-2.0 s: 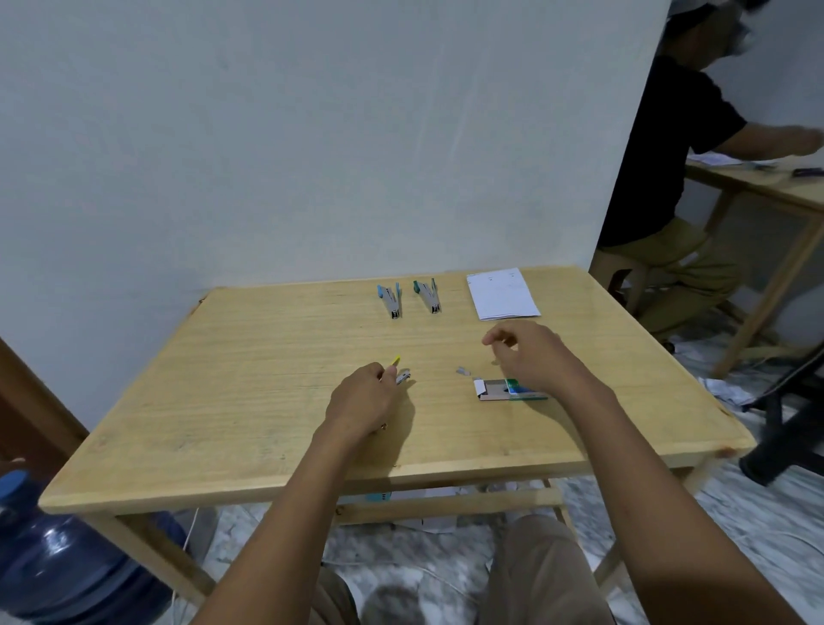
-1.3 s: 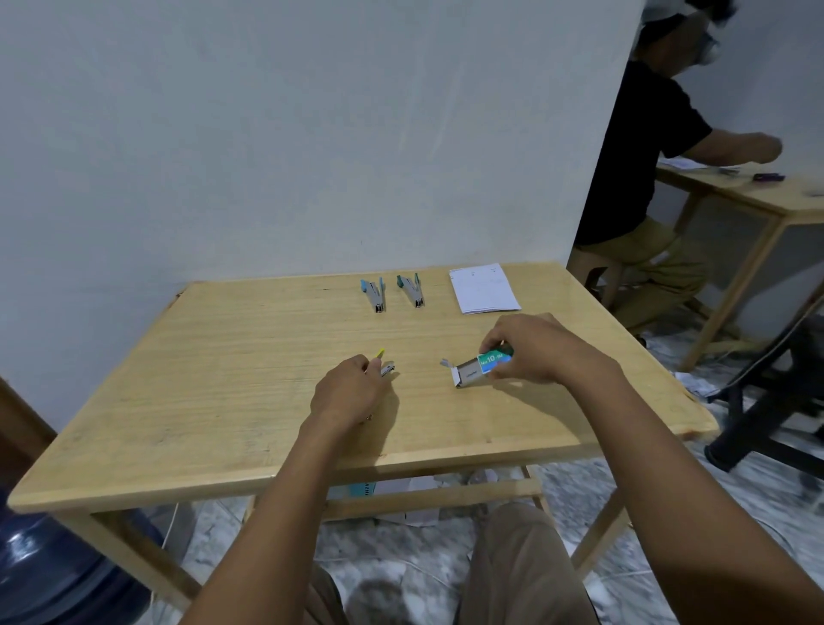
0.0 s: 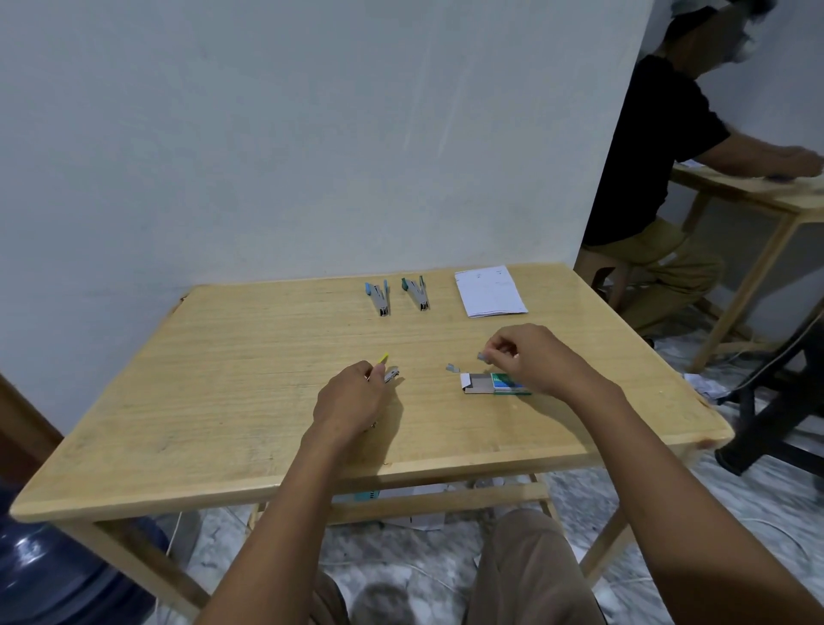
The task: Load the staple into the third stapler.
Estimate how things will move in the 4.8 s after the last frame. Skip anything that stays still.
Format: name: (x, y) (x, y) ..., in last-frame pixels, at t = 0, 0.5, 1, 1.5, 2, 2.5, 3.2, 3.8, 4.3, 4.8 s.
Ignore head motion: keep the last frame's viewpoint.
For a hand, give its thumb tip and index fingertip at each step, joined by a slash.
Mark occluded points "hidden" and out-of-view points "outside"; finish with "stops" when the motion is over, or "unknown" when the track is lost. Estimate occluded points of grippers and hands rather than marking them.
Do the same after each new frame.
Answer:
yellow and silver stapler: (388, 375) (375, 411) (386, 419) stops
short strip of staples: (483, 357) (439, 361) (414, 374) (399, 389) hidden hidden hidden hidden hidden hidden
left hand: (378, 359)/(376, 380) (389, 350)/(409, 374) (403, 356)/(415, 384) (399, 363)/(406, 393) (398, 364)/(409, 397) (397, 367)/(403, 396) (398, 370)/(404, 397) (394, 373)/(405, 396) stops
right hand: (483, 351)/(484, 360) (440, 362)/(433, 360) (416, 377)/(404, 378) (398, 386)/(390, 387) (397, 392)/(391, 394) (397, 386)/(394, 391) (397, 387)/(399, 399) (399, 384)/(399, 384) (401, 383)/(390, 371) (402, 371)/(394, 355)

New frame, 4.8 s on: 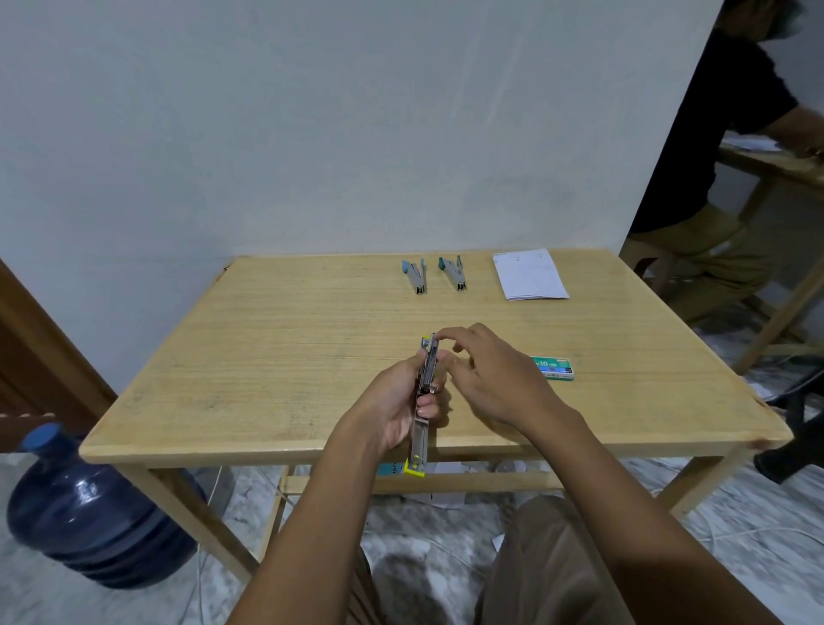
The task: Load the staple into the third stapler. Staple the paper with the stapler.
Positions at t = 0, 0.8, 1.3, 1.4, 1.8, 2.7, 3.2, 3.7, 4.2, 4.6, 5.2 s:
yellow and silver stapler: (422, 401) (423, 399) (426, 400) (425, 399) (423, 399) (437, 351) (461, 368) (461, 371) (585, 321) (622, 296) (615, 288)
left hand: (426, 351)/(441, 374) (425, 350)/(438, 374) (426, 351)/(439, 374) (425, 351)/(438, 371) (424, 349)/(438, 372) (432, 331)/(455, 342) (472, 367)/(486, 363) (475, 366)/(489, 364) (494, 285)/(492, 297) (525, 272)/(497, 281) (519, 278)/(505, 279)
right hand: (441, 348)/(433, 332) (436, 359)/(433, 360) (434, 355)/(431, 358) (434, 356)/(430, 359) (439, 353)/(428, 347) (460, 325)/(459, 311) (473, 309)/(446, 328) (476, 321)/(441, 341) (576, 277)/(558, 308) (597, 271)/(603, 298) (589, 266)/(594, 290)

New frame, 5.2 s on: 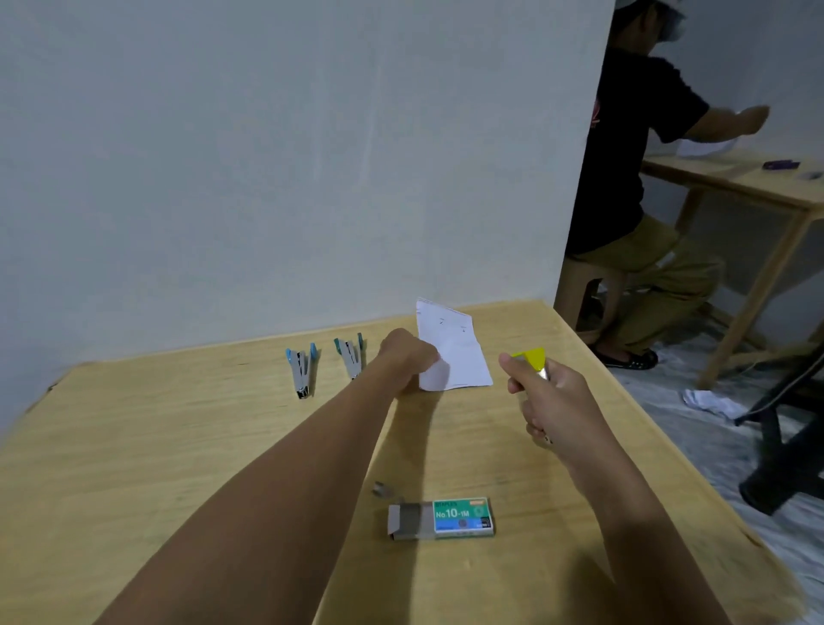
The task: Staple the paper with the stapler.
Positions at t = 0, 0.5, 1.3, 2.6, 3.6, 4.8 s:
yellow and silver stapler: (538, 381) (548, 363) (341, 495) (329, 496) (266, 575) (269, 554)
folded white paper: (451, 348) (442, 355) (250, 394) (212, 432) (181, 435) (203, 443)
left hand: (434, 353)/(420, 354) (403, 357)/(414, 364) (161, 383)/(240, 376) (215, 502)/(252, 505) (207, 499)/(216, 529) (199, 507)/(222, 529)
right hand: (502, 353)/(513, 384) (503, 323)/(496, 342) (263, 450)/(283, 467) (268, 456)/(271, 484) (234, 493)/(233, 556) (239, 490)/(222, 519)

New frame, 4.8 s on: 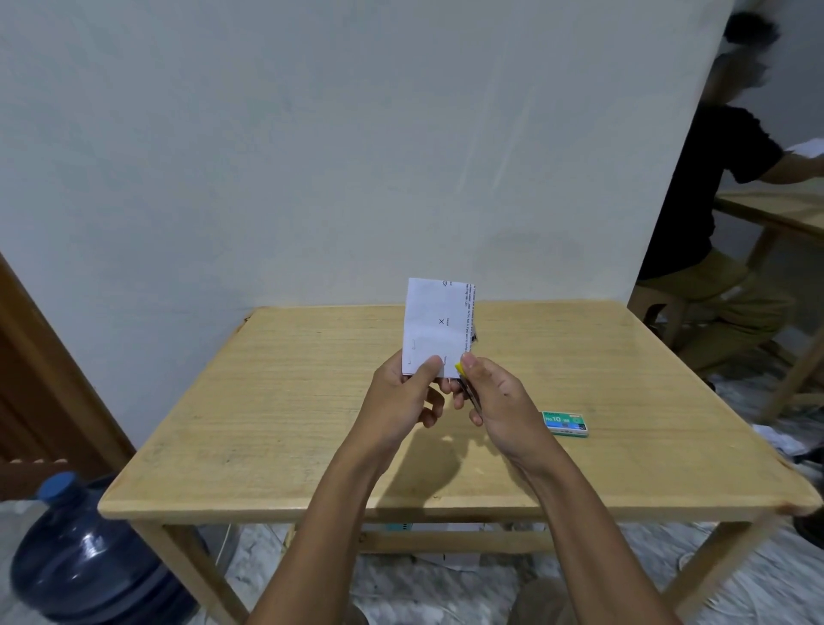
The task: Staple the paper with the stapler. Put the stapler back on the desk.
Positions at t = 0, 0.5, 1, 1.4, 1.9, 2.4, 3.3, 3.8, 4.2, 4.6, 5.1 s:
yellow and silver stapler: (472, 392) (496, 393) (518, 375) (573, 344) (586, 328) (552, 362) (393, 332) stops
folded white paper: (438, 327) (432, 329) (461, 342) (504, 326) (524, 325) stops
left hand: (438, 359)/(451, 371) (433, 361)/(445, 366) (447, 358)/(451, 369) (501, 337)/(496, 347) (520, 326)/(507, 327) (451, 348)/(422, 333) (405, 376)/(374, 366) (404, 376)/(372, 367) (404, 377)/(373, 367) (436, 383)/(417, 369) (514, 425)/(511, 413)
right hand: (461, 353)/(441, 373) (492, 335)/(466, 378) (483, 351)/(495, 374) (548, 323)/(552, 346) (564, 311)/(578, 324) (540, 349)/(539, 353) (390, 326)/(402, 334) (398, 345)/(405, 345) (391, 330)/(398, 316) (532, 426)/(536, 397) (563, 433)/(552, 410)

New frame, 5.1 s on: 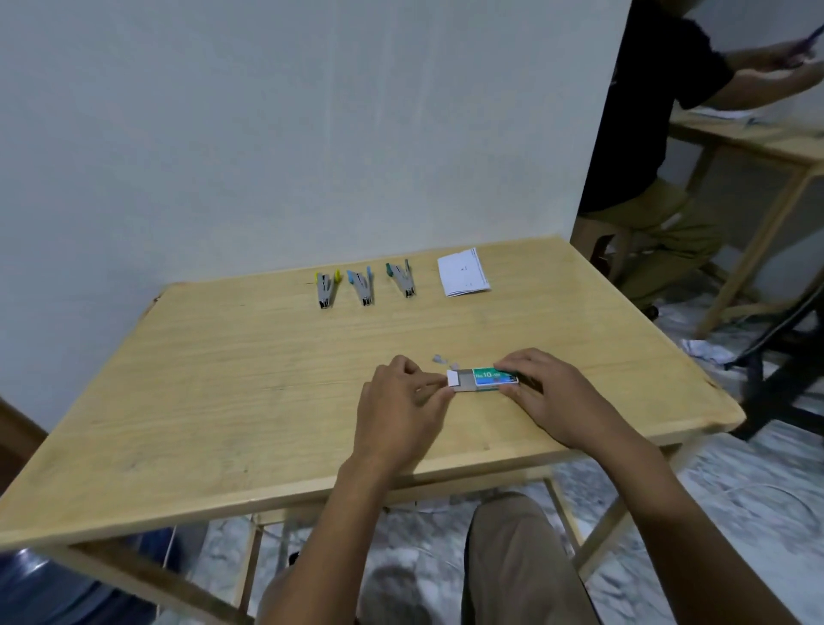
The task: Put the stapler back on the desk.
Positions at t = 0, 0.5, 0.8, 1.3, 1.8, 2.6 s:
green and blue staple box: (487, 379) (477, 384) (502, 378) (505, 380) (485, 396) (470, 405)
small loose staple pieces: (439, 358) (439, 358) (439, 358) (437, 378) (434, 401) (437, 418)
left hand: (450, 383)/(448, 370) (458, 387)/(457, 373) (458, 359)/(441, 339) (450, 376)/(452, 388) (445, 397)/(449, 383) (434, 409)/(442, 393)
right hand: (503, 383)/(492, 361) (484, 387)/(473, 364) (507, 380)/(496, 355) (509, 384)/(500, 360) (493, 398)/(477, 374) (476, 382)/(468, 366)

